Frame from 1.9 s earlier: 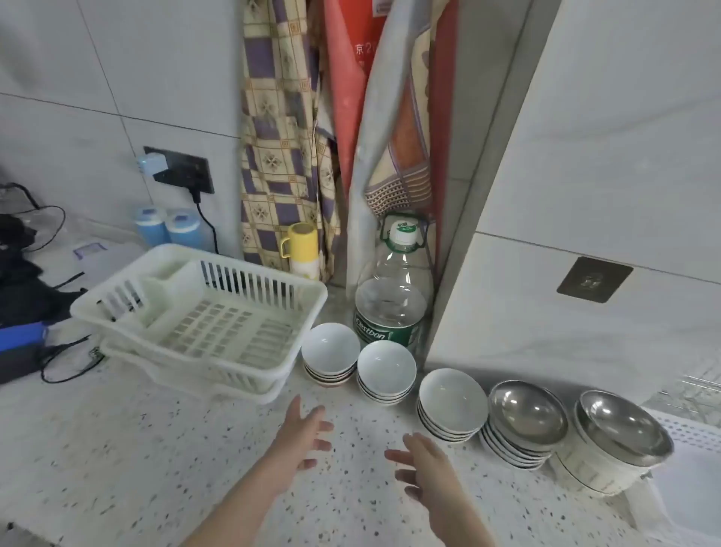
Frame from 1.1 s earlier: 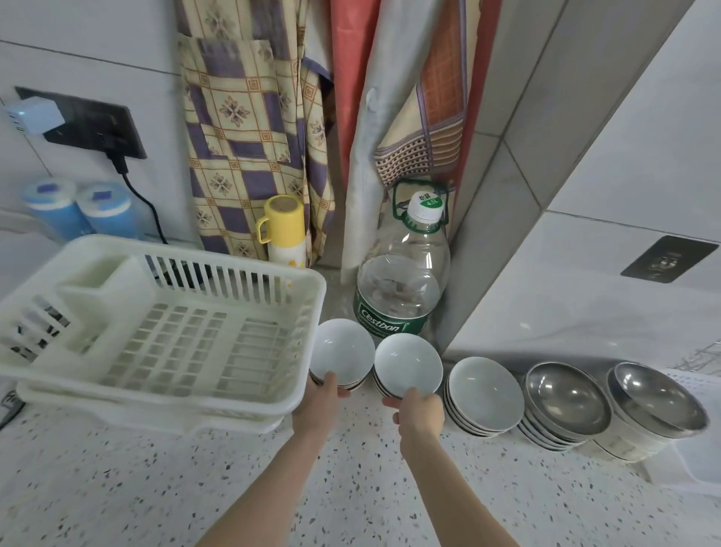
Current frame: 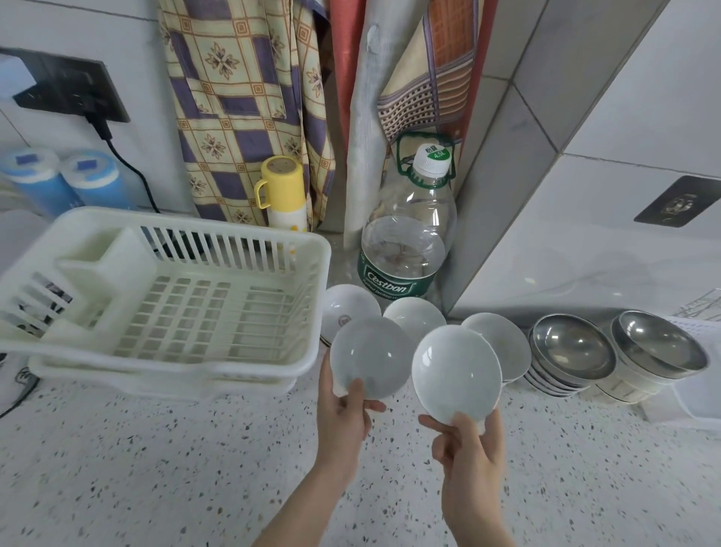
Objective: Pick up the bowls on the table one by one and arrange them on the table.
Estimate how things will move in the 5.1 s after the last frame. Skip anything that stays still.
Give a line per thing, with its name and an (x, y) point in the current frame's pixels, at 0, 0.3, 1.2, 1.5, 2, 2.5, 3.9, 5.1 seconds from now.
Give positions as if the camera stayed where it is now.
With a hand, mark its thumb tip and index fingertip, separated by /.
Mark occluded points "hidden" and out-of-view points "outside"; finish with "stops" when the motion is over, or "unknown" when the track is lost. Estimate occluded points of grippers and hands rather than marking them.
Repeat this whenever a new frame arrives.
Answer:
white ceramic bowl: (372, 358) (341, 404) (329, 397) (332, 392) stops
white ceramic bowl: (456, 373) (437, 417) (409, 401) stops
white bowl with red emblem: (347, 309) (347, 309) (347, 309) (347, 309) (347, 309) (347, 309) (349, 317) (337, 446)
white ceramic bowl: (413, 318) (413, 318) (413, 318) (413, 318) (413, 318) (413, 318) (413, 323) (483, 437)
left hand: (362, 375)/(340, 337) (333, 426)/(314, 384) (322, 415)/(304, 385) (324, 408)/(306, 380) (324, 411)/(304, 381) (305, 430)/(316, 439) (337, 338)/(345, 338) (318, 478)/(297, 433)
right hand: (453, 416)/(463, 380) (446, 458)/(449, 425) (420, 438)/(425, 404) (417, 435)/(423, 405) (420, 433)/(422, 407) (460, 422)/(453, 416) (429, 355)/(434, 335) (492, 469)/(503, 434)

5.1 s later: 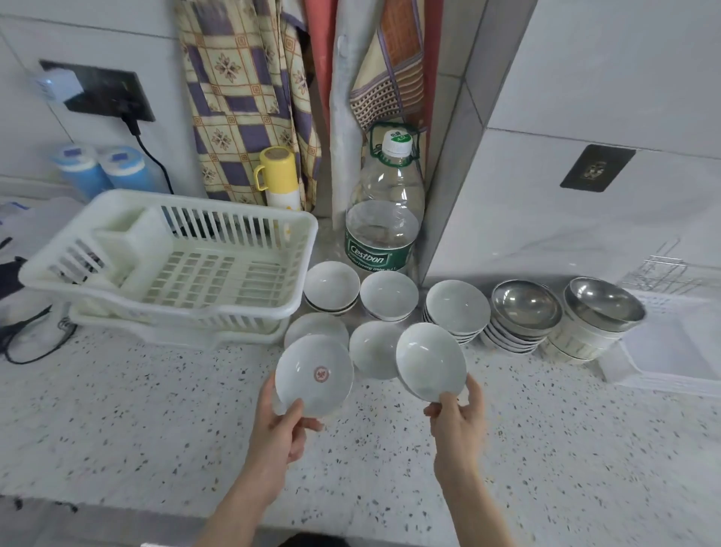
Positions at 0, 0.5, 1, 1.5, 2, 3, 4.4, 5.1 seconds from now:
white bowl with red emblem: (314, 376) (235, 415) (167, 386) (164, 364) (168, 357) stops
white ceramic bowl: (430, 361) (372, 410) (252, 400) (237, 374) stops
left hand: (297, 400)/(281, 363) (224, 446)/(205, 413) (154, 412)/(144, 380) (147, 383)/(138, 351) (152, 375)/(145, 345) (153, 377)/(150, 349) (333, 342)/(331, 328) (329, 303)/(318, 288)
right hand: (444, 396)/(454, 368) (395, 441)/(401, 405) (274, 425)/(284, 389) (252, 400)/(270, 368) (252, 399)/(273, 370) (253, 394)/(272, 368) (427, 343)/(415, 344) (401, 308)/(398, 330)

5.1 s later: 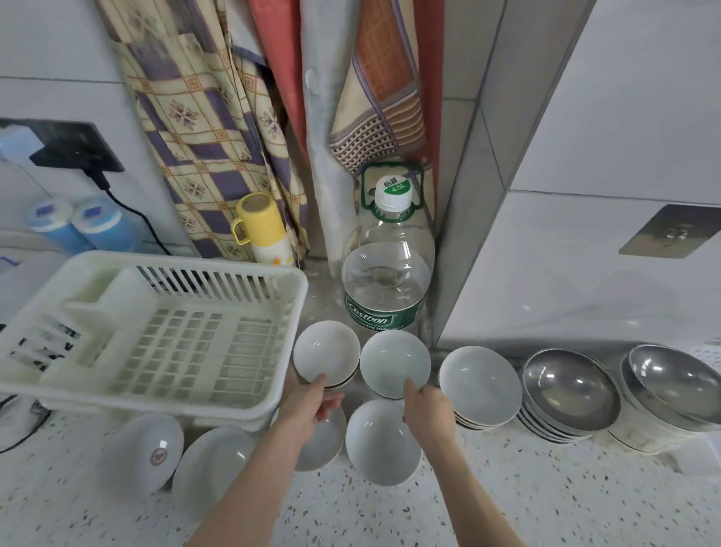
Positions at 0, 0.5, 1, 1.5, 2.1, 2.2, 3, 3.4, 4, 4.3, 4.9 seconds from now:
white ceramic bowl: (327, 352) (326, 353) (331, 361) (302, 500) (270, 546) (272, 545) (280, 525) (280, 524) (280, 524) (283, 519) (284, 517)
white ceramic bowl: (395, 362) (396, 363) (399, 378) (405, 509) outside outside outside outside stops
left hand: (323, 376)/(311, 357) (317, 382)/(308, 348) (326, 394)/(306, 353) (290, 538)/(272, 473) outside/(243, 518) outside/(243, 516) outside/(262, 512) outside/(267, 520) outside/(265, 517) outside/(267, 510) outside/(273, 519)
right hand: (409, 380)/(407, 404) (411, 392)/(405, 388) (409, 425)/(399, 415) outside/(410, 531) outside outside outside outside outside outside outside

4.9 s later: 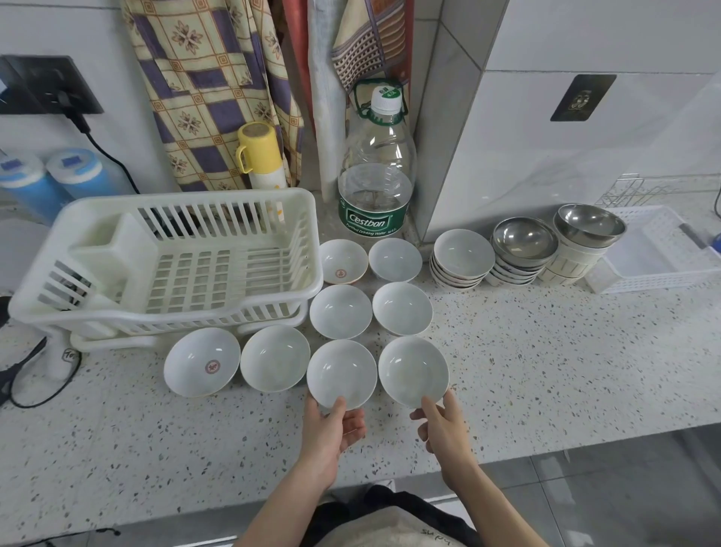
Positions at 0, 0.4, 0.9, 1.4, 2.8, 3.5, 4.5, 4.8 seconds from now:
white ceramic bowl: (463, 253) (463, 253) (463, 253) (463, 253) (462, 253) (436, 274) (427, 299) (423, 313)
off-white ceramic bowl: hidden hidden hidden hidden hidden (464, 257) (469, 250) (483, 307)
left hand: (344, 400)/(330, 384) (345, 399)/(334, 385) (346, 396)/(331, 385) (377, 405)/(385, 428) (453, 271)/(436, 248) (431, 299)/(415, 272) (427, 330)/(407, 304) (422, 343)/(402, 316)
right hand: (422, 399)/(424, 381) (416, 401)/(424, 378) (421, 397)/(432, 382) (473, 378)/(474, 368) (506, 304)/(498, 300) (480, 262)/(474, 272) (500, 266)/(486, 248) (516, 320)/(498, 300)

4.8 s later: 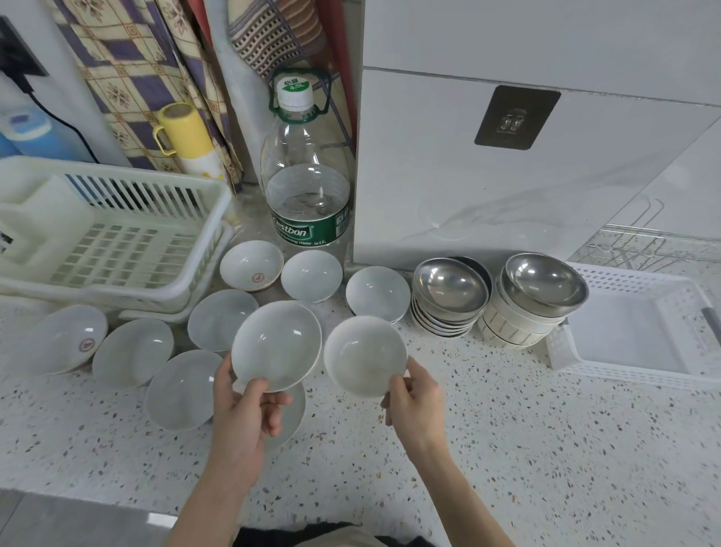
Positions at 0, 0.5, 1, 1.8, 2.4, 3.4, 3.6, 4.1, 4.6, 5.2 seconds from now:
white ceramic bowl: (276, 346) (276, 369) (290, 384) (346, 447) (347, 442) (352, 442) stops
left hand: (266, 381)/(253, 344) (261, 404)/(253, 371) (269, 417)/(262, 374) (311, 460)/(316, 416) (322, 454)/(316, 401) unknown
right hand: (399, 381)/(385, 352) (392, 388)/(381, 365) (389, 385)/(383, 359) (381, 456)/(374, 440) (383, 455)/(373, 432) (384, 456)/(377, 433) (385, 454)/(379, 433) (386, 440)/(382, 432) (391, 365)/(391, 368) (432, 326)/(422, 346)

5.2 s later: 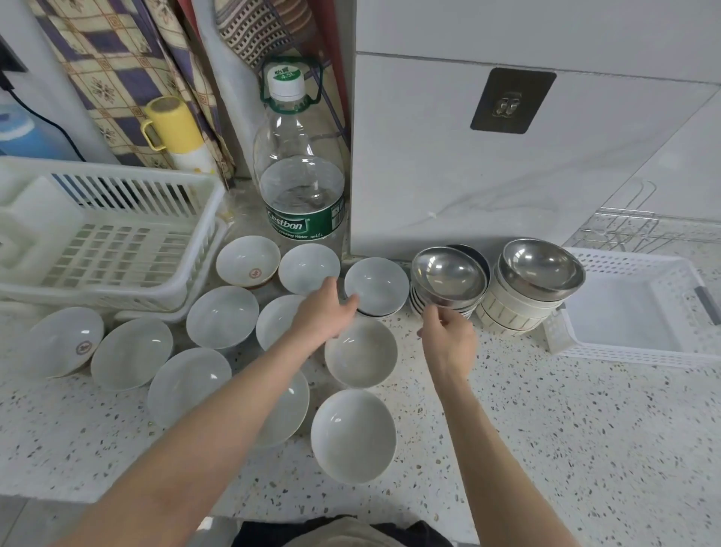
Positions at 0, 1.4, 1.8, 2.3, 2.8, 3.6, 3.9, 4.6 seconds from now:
white ceramic bowl: (376, 285) (375, 285) (362, 265) (326, 330) (336, 381) (373, 371) (386, 387) (438, 443)
stainless steel bowl: (448, 275) (448, 271) (462, 265) (457, 392) (461, 409) (440, 362) (443, 362) (439, 366)
left hand: (355, 293)/(337, 283) (343, 289)/(354, 266) (333, 282)/(332, 252) (299, 358)/(303, 324) (307, 404)/(311, 367) (357, 405)/(352, 372) (360, 416)/(364, 379) (414, 446)/(412, 412)
right hand: (432, 313)/(423, 334) (461, 302)/(485, 290) (473, 306)/(497, 288) (470, 433)/(494, 421) (475, 443)/(496, 432) (458, 386)/(469, 369) (460, 375)/(471, 375) (476, 454)/(467, 435)

